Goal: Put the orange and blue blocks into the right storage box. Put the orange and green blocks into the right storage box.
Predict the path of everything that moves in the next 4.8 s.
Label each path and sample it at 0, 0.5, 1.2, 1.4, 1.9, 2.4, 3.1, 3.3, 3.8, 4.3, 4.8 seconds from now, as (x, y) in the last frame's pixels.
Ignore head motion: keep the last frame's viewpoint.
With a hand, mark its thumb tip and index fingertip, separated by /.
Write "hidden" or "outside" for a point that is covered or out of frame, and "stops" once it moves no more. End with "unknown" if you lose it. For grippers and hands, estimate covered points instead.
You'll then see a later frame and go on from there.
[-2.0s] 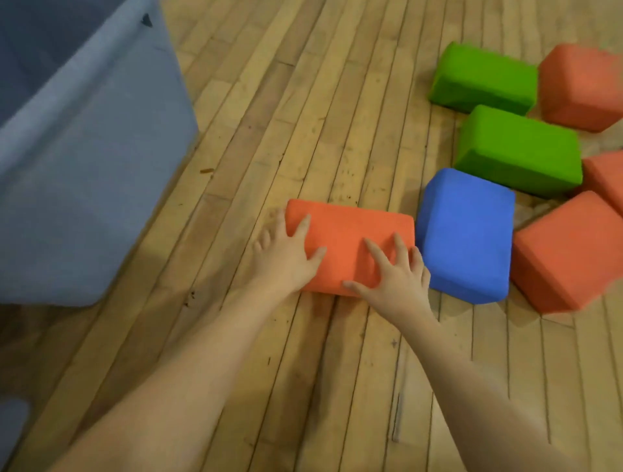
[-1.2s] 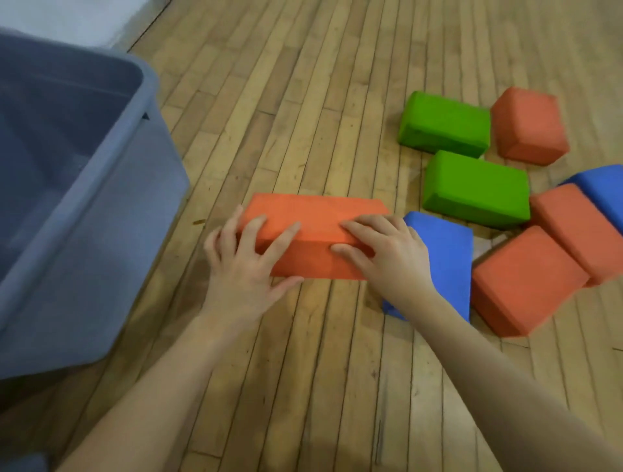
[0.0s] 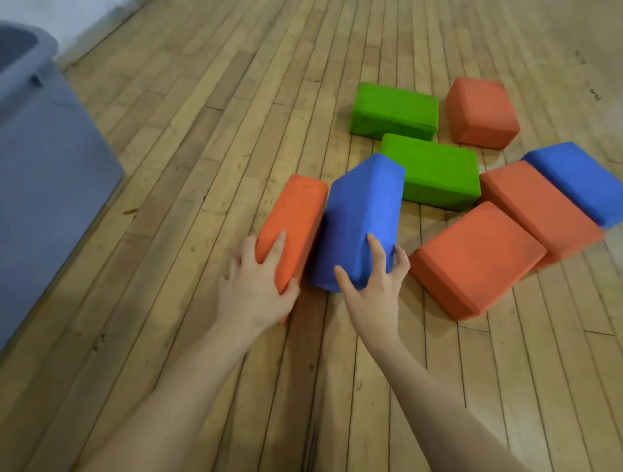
orange foam block: (290, 229) (193, 119) outside outside outside stops
blue foam block: (358, 222) (300, 110) outside outside outside stops
orange foam block: (477, 259) (477, 259) (477, 259) (477, 259) (477, 259) (477, 259) (491, 237) (510, 180) (447, 68) (354, 115) (359, 146)
green foam block: (433, 171) (433, 171) (433, 171) (433, 171) (433, 171) (433, 171) (433, 171) (433, 171) (433, 171) (433, 171) (421, 201)
left hand: (297, 274)/(280, 226) (188, 145)/(153, 98) unknown
right hand: (337, 267)/(366, 234) (288, 142)/(296, 94) unknown

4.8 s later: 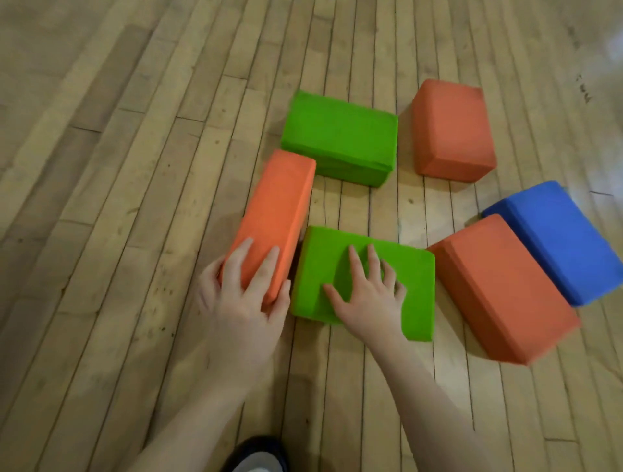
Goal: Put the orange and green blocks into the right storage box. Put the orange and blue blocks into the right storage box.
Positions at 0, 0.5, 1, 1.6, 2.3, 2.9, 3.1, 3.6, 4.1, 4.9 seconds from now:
orange foam block: (273, 224) (272, 254) (257, 275) outside hidden hidden hidden hidden hidden hidden
green foam block: (364, 283) (363, 314) (366, 367) outside hidden hidden hidden hidden hidden hidden
orange foam block: (503, 289) (503, 289) (503, 289) (503, 289) (503, 289) (503, 289) (503, 289) (503, 289) (505, 279) (486, 278)
left hand: (285, 283)/(272, 250) (285, 330)/(263, 283) (273, 359)/(251, 312) outside unknown
right hand: (325, 280)/(355, 241) (322, 314)/(359, 245) (354, 370)/(347, 316) outside/(125, 413) unknown

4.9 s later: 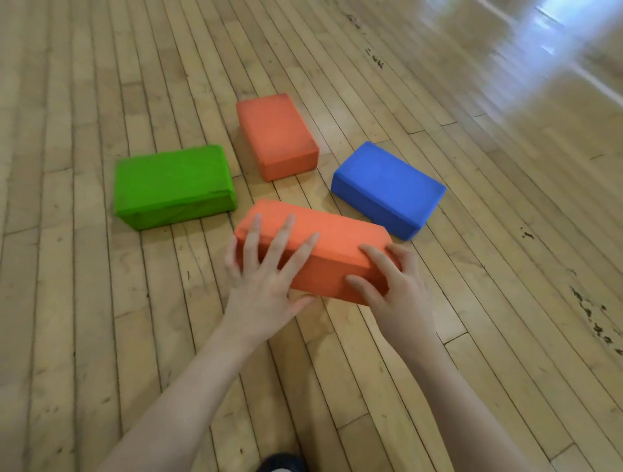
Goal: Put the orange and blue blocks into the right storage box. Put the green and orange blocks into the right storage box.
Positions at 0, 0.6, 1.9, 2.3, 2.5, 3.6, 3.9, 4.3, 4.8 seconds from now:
orange foam block: (313, 251) (314, 180) (300, 202) (271, 190) (187, 172) hidden hidden hidden hidden
blue foam block: (387, 189) (387, 189) (361, 205) (334, 186) (264, 156) hidden outside outside outside
left hand: (313, 299)/(309, 232) (330, 184)/(297, 157) (321, 211)/(301, 174) (290, 198)/(271, 173) (216, 179)/(182, 149) unknown
right hand: (351, 274)/(361, 245) (393, 172)/(401, 154) (375, 203)/(386, 177) (335, 202)/(342, 169) (261, 177)/(262, 140) unknown

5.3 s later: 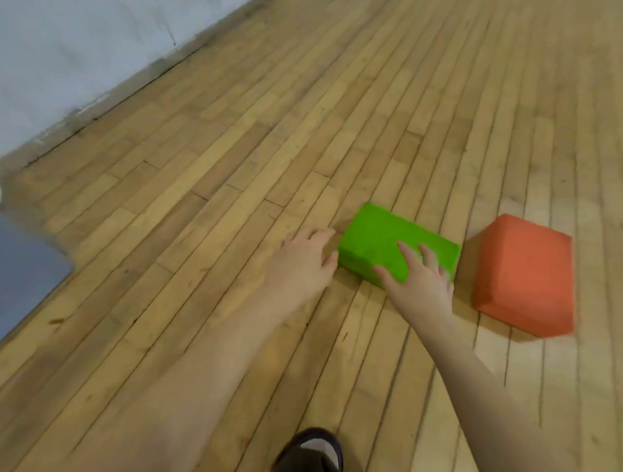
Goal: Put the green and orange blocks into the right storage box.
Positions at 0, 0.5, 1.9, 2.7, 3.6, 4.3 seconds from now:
green foam block: (397, 247) (399, 247) (438, 232) (461, 256) hidden outside
orange foam block: (524, 275) (524, 275) (531, 267) (519, 269) hidden outside
left hand: (337, 246)/(335, 221) (373, 270)/(361, 231) (440, 256)/(426, 219) (450, 294)/(446, 247) outside outside
right hand: (378, 265)/(401, 238) (403, 284)/(418, 260) (482, 290)/(513, 272) (484, 305)/(524, 277) outside outside

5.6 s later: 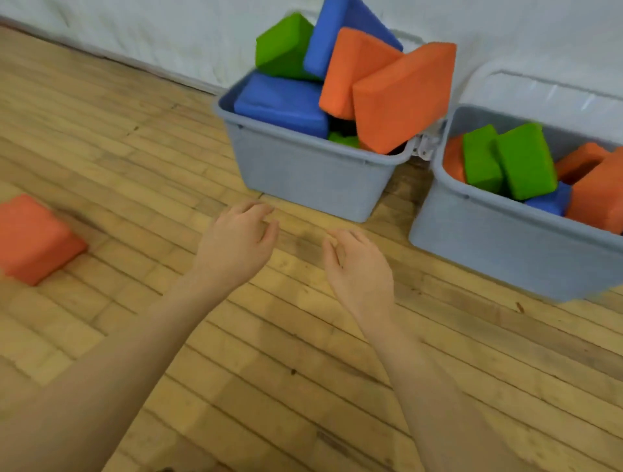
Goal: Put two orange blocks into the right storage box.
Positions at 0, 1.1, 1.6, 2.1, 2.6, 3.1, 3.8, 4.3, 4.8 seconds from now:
orange foam block: (35, 238) outside (10, 261) (108, 294) outside outside outside outside outside
left hand: (274, 219)/(271, 206) (20, 269)/(7, 249) (54, 294)/(74, 278) (119, 333)/(130, 303) (15, 316)/(23, 293) outside outside outside outside
right hand: (328, 239)/(324, 233) (36, 253)/(52, 231) (79, 286)/(123, 263) (136, 317)/(186, 302) (34, 317)/(56, 287) outside outside outside outside

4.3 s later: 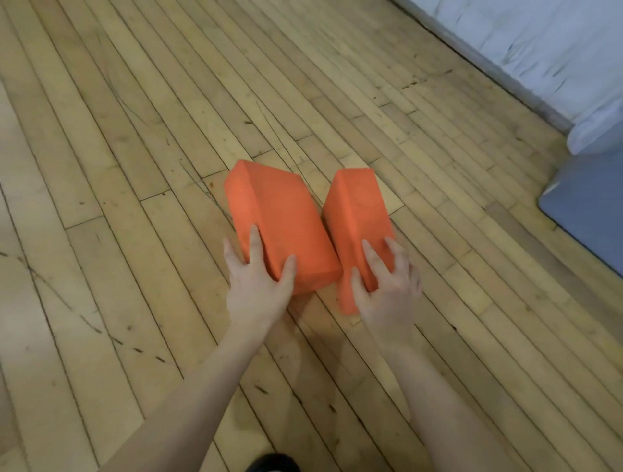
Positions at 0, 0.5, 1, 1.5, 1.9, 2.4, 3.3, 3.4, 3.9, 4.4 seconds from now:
orange foam block: (358, 232) (622, 97) outside hidden hidden outside outside outside outside outside
orange foam block: (280, 226) (498, 66) outside outside outside outside outside outside outside outside
left hand: (295, 253)/(249, 221) (526, 110)/(510, 74) outside outside outside outside outside outside outside outside
right hand: (356, 271)/(364, 244) (581, 154)/(586, 134) outside outside outside outside outside outside outside outside

